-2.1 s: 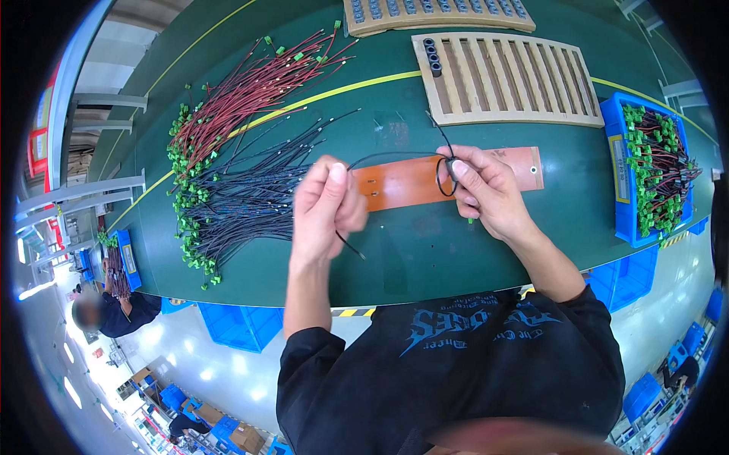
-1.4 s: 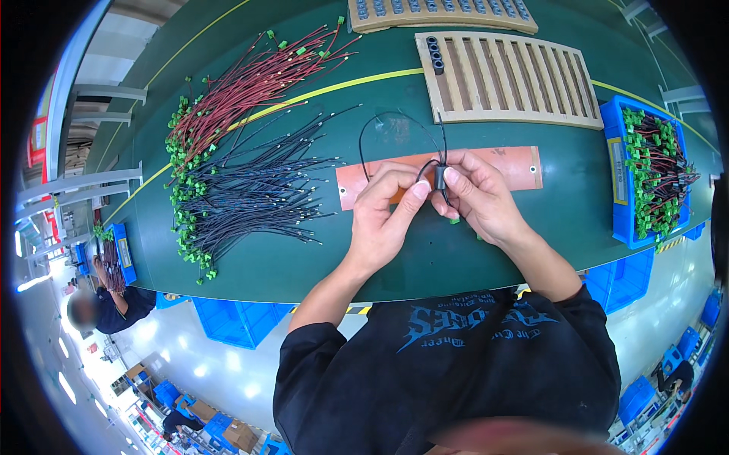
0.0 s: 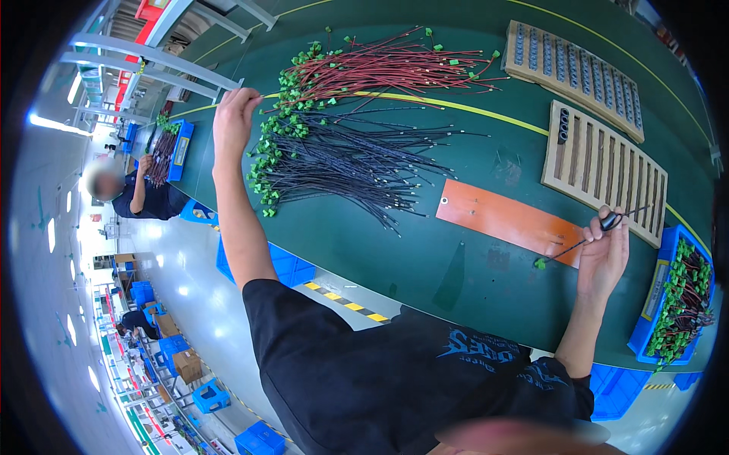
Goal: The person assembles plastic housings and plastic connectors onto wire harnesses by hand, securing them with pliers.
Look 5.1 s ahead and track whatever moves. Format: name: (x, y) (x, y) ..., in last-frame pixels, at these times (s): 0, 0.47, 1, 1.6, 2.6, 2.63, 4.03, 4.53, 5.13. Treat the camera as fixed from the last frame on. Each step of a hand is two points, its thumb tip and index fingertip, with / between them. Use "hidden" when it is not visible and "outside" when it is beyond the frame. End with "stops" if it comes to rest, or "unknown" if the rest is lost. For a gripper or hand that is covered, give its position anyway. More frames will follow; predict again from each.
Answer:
dark cylindrical ferrite sleeve: (611, 222) (594, 223) (568, 238) (546, 235) (566, 245) (567, 245) (569, 240) (575, 239) (575, 247)
black wire with green connector: (606, 225) (592, 225) (565, 242) (544, 236) (571, 237) (572, 235) (572, 239) (579, 237) (577, 245)
red wire with green connector: hidden hidden hidden hidden hidden hidden (471, 218) (508, 220) (552, 245)
left hand: (258, 95)/(254, 95) (327, 97)/(326, 90) (387, 101)/(398, 93) (535, 248)/(539, 233) (416, 113)/(423, 107) (415, 109)/(420, 104) (532, 250)/(532, 245) (514, 227)/(521, 220) (524, 246)/(525, 241)
right hand: (620, 223)/(618, 206) (605, 222)/(599, 209) (584, 224)/(570, 225) (558, 227)/(554, 220) (583, 219)/(572, 242) (583, 219)/(572, 241) (587, 232)/(572, 221) (594, 230)/(576, 204) (597, 236)/(578, 210)

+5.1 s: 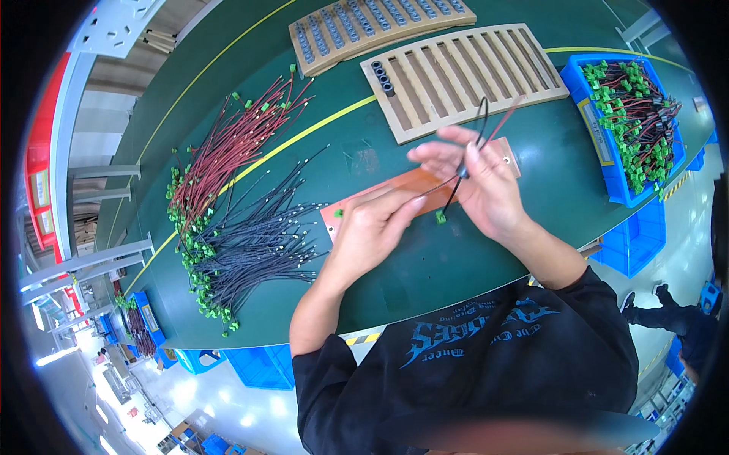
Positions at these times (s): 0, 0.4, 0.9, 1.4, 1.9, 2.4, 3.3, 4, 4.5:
dark cylindrical ferrite sleeve: (464, 169) (494, 139) (475, 149) (465, 161) (410, 190) (407, 193) (408, 188) stops
black wire with green connector: (465, 166) (494, 139) (475, 149) (466, 163) (417, 186) (412, 190) (413, 185) stops
red wire with green connector: (442, 184) (472, 160) (469, 155) (464, 162) (433, 182) (427, 186) (430, 178) stops
left hand: (419, 205)/(419, 199) (415, 218)/(414, 207) (437, 217)/(429, 177) (422, 227)/(418, 200) (358, 232)/(352, 208) (338, 214)/(338, 204) (344, 235)/(341, 221) (351, 228)/(340, 206) (362, 220)/(350, 200)
right hand: (478, 141)/(440, 135) (516, 118)/(491, 124) (494, 125)/(473, 139) (476, 140)/(461, 151) (413, 194)/(399, 186) (407, 198)/(396, 189) (406, 193)/(397, 184) stops

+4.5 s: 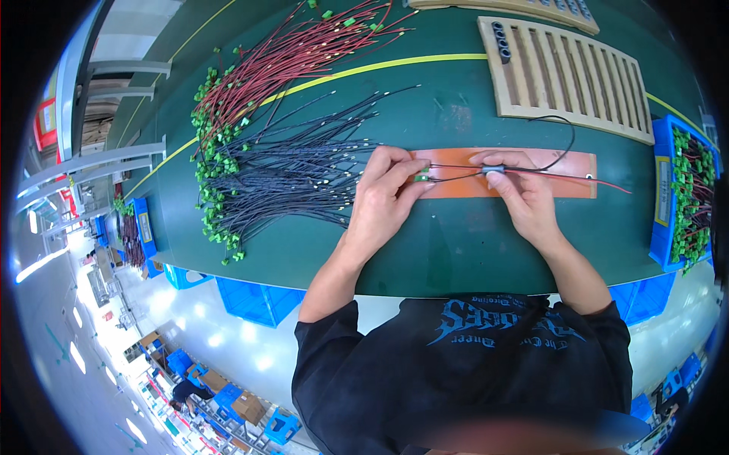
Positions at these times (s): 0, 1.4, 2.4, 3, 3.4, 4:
dark cylindrical ferrite sleeve: (493, 169) hidden hidden (499, 150) (497, 153) hidden
black wire with green connector: (501, 169) (526, 157) hidden (503, 139) (498, 156) (529, 144)
red wire with green connector: (519, 172) (503, 208) (426, 115) (490, 118) (485, 107) (525, 128)
left hand: (427, 185)/(424, 160) (504, 210)/(534, 187) (473, 158)/(490, 114) (468, 134)/(455, 96) (429, 78)/(411, 55) (498, 128)/(513, 117)
right hand: (492, 175)/(483, 160) (489, 180)/(483, 157) (509, 143)/(496, 137) (507, 137)/(493, 132) (506, 139)/(488, 135) (510, 141)/(496, 141)

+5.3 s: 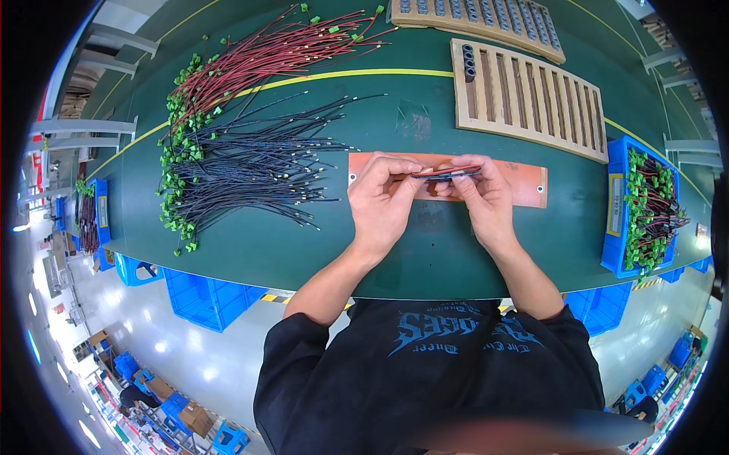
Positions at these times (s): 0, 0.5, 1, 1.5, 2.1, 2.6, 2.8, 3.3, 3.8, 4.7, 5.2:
dark cylindrical ferrite sleeve: (444, 175) (447, 176) (444, 176) (433, 182) (406, 191) (410, 194) (410, 195) (409, 199) (416, 198) (434, 197) (430, 190)
black wire with green connector: (440, 177) (441, 181) (440, 178) (434, 188) (401, 189) (404, 193) (404, 193) (403, 196) (411, 200) (428, 203) (440, 192)
red wire with green connector: (449, 171) (449, 173) (448, 171) (438, 187) (415, 184) (420, 188) (418, 189) (413, 187) (423, 194) (438, 201) (451, 189)
left hand: (420, 176)/(415, 170) (417, 180)/(412, 177) (416, 176)/(410, 171) (412, 191)/(412, 190) (395, 194)/(387, 194) (397, 200)/(388, 197) (392, 204)/(387, 200) (394, 206)/(385, 204) (396, 208)/(388, 208) (419, 202)/(415, 203) (418, 200)/(414, 192)
right hand: (457, 174)/(450, 166) (457, 174)/(460, 172) (455, 174)/(460, 173) (444, 182)/(448, 176) (422, 185)/(424, 184) (427, 192)/(427, 188) (428, 190)/(426, 189) (430, 194)/(429, 189) (434, 193)/(435, 187) (466, 196)/(452, 190) (499, 183)/(493, 172)

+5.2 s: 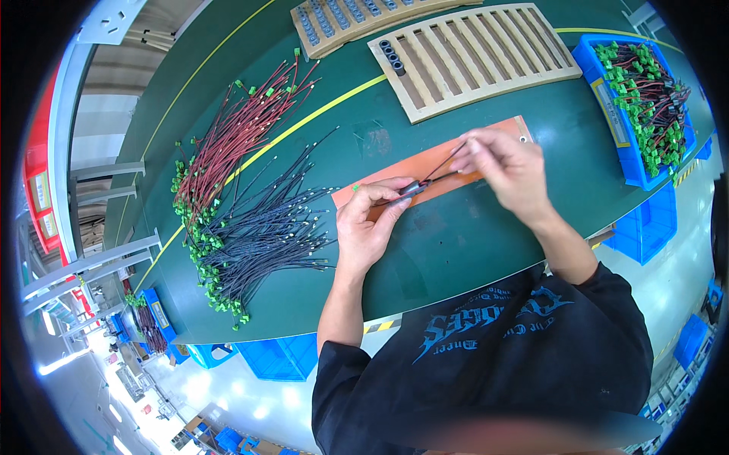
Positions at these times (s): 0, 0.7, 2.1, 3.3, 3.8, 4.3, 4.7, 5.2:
dark cylindrical ferrite sleeve: (410, 189) (416, 188) (460, 163) (439, 176) (438, 176) (436, 178) (437, 178) (442, 174)
black wire with green connector: (417, 188) (424, 186) (459, 164) (439, 181) (439, 180) (437, 179) (439, 179) (445, 175)
red wire with green connector: (426, 180) (427, 179) (465, 156) (436, 179) (438, 178) (437, 182) (439, 184) (449, 171)
left hand: (404, 201)/(396, 198) (409, 200)/(409, 179) (454, 166)/(455, 162) (365, 216)/(358, 193) (419, 211)/(409, 179) (440, 190)/(433, 171) (436, 184)/(433, 173) (444, 180)/(440, 171)
right hand: (466, 153)/(456, 145) (460, 164)/(448, 154) (476, 151)/(476, 162) (490, 146)/(499, 150) (490, 145)/(504, 152) (487, 149)/(500, 156) (488, 150)/(501, 156) (493, 149)/(504, 153)

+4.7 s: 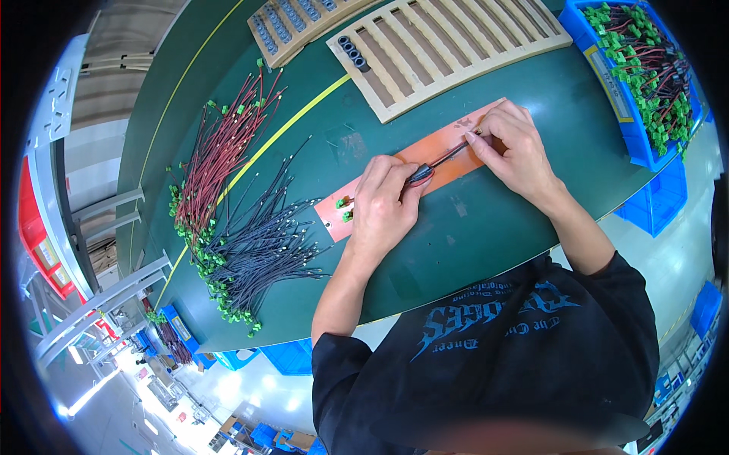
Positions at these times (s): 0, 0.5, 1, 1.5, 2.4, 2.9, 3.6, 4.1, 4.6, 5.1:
dark cylindrical ferrite sleeve: (420, 173) (425, 168) (438, 160) hidden hidden (443, 153) (434, 166) (412, 188) hidden hidden
black wire with green connector: (423, 174) (427, 168) (439, 161) (463, 143) (492, 126) (461, 139) (439, 163) (421, 176) (681, 81) hidden
red wire with green connector: (423, 179) (432, 164) (442, 156) (463, 141) (492, 124) (460, 137) (445, 156) (427, 166) (674, 78) hidden
left hand: (420, 178)/(416, 168) (428, 174)/(422, 165) (437, 166)/(432, 157) (450, 151)/(447, 131) (485, 133)/(476, 136) (448, 140)/(443, 137) (438, 175)/(439, 155) (420, 198)/(417, 171) (427, 195)/(420, 179) (444, 187)/(446, 175)
right hand: (472, 137)/(487, 141) (478, 134)/(491, 137) (489, 129)/(504, 135) (494, 116)/(508, 124) (498, 111)/(513, 118) (497, 104)/(513, 112) (491, 107)/(500, 117) (458, 140)/(447, 143) unknown

